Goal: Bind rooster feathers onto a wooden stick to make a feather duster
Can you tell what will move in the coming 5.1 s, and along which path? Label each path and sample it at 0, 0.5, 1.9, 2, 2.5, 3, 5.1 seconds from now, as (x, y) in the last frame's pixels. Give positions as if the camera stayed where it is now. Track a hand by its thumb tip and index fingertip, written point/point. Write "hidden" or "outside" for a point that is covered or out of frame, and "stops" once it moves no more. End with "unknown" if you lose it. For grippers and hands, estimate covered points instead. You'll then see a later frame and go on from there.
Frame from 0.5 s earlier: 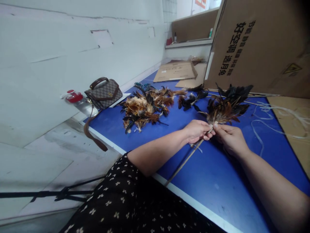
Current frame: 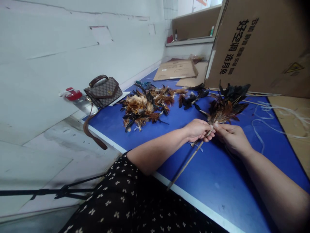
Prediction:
feather duster on wooden stick: (215, 123) (210, 113) (194, 106) (192, 107) (187, 106) (212, 123) hidden
white binding string: (256, 133) hidden (221, 127) (227, 122) (252, 115) hidden hidden
left hand: (214, 129)/(215, 132) (210, 118)/(211, 121) (195, 111)/(196, 112) (194, 110)/(195, 111) (191, 111)/(190, 110) (211, 128)/(210, 128) unknown

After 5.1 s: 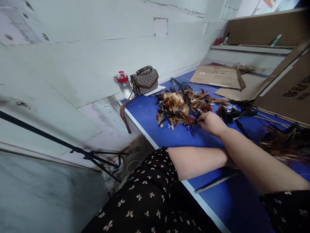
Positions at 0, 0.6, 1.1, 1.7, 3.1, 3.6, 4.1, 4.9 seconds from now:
feather duster on wooden stick: hidden hidden (266, 143) (274, 157) (279, 174) (279, 172) (276, 167) (281, 174)
small tuft of brown feathers: (190, 120) (198, 121) (277, 118) outside outside outside outside hidden
right hand: (200, 122)/(197, 122) (202, 129)/(200, 127) (269, 130)/(266, 124) (299, 170)/(301, 175) (282, 172)/(287, 188) (287, 171)/(272, 179) (273, 171)/(267, 173) (288, 172)/(288, 189)

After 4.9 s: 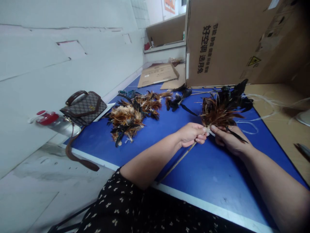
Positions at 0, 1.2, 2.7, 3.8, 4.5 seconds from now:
feather duster on wooden stick: (208, 129) (206, 127) (207, 125) (205, 128) (214, 140)
white binding string: (250, 124) (248, 123) (257, 125) (256, 125) (274, 118)
left hand: (211, 130)/(206, 134) (208, 129)/(206, 131) (210, 126)/(206, 137) (208, 129)/(202, 138) (205, 143)/(206, 145)
right hand: (208, 126)/(217, 136) (210, 131)/(213, 136) (210, 132)/(210, 137) (208, 134)/(209, 139) (219, 138)/(216, 142)

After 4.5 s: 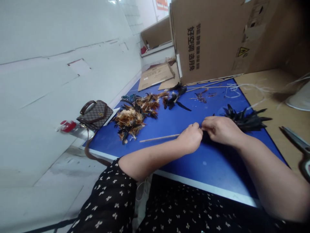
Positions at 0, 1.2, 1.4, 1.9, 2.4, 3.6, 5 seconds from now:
feather duster on wooden stick: (204, 131) (201, 136) (191, 132) (159, 123) (163, 106) (178, 119) (186, 118)
white binding string: (252, 106) (243, 112) (212, 118) (206, 122) (199, 126) (220, 111) (231, 112)
left hand: (197, 134)/(199, 136) (196, 139)/(198, 140) (185, 135)/(186, 135) (157, 123)/(153, 127) (165, 106)/(162, 114) (180, 120)/(177, 123) (185, 120)/(181, 122)
right hand: (207, 128)/(206, 132) (196, 127)/(200, 131) (209, 113)/(213, 116) unknown

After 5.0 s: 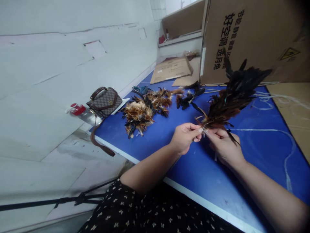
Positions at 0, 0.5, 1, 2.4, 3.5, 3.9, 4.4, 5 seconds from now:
white binding string: (266, 130) (272, 131) (277, 132) (276, 132) (271, 131) stops
left hand: (207, 129)/(198, 130) (211, 129)/(204, 131) (209, 130)/(207, 130) (211, 121)/(208, 128) (214, 126)/(213, 137) (208, 125)/(213, 140) (207, 137)/(205, 144) (208, 126)/(205, 137)
right hand: (204, 129)/(205, 134) (206, 127)/(206, 136) (209, 128)/(211, 138) (207, 129)/(212, 138) (209, 128)/(214, 137) (207, 130)/(214, 140) (212, 127)/(225, 139) (207, 133)/(209, 136)

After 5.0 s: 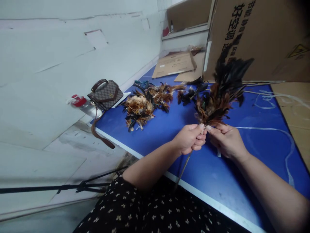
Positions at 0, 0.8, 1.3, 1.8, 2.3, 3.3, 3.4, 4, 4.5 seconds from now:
feather duster on wooden stick: (204, 126) (200, 122) (209, 120) (204, 123) (209, 124) (211, 123) (212, 121) (229, 116) (233, 114)
white binding string: (271, 129) (264, 129) (289, 133) (286, 133) (289, 134) (284, 133) (285, 133) (298, 134) (301, 134)
left hand: (208, 122)/(204, 133) (202, 121)/(198, 129) (212, 122)/(212, 129) (203, 129)/(204, 135) (208, 132)/(210, 128) (214, 123)/(208, 118) (211, 121)/(206, 119) (226, 133)/(219, 138) (217, 126)/(211, 135)
right hand: (207, 128)/(209, 132) (202, 126)/(202, 130) (214, 122)/(213, 126) (206, 124)/(209, 133) (208, 122)/(214, 132) (204, 125)/(212, 135) (207, 123)/(214, 132) (233, 113)/(236, 126) (238, 114)/(238, 124)

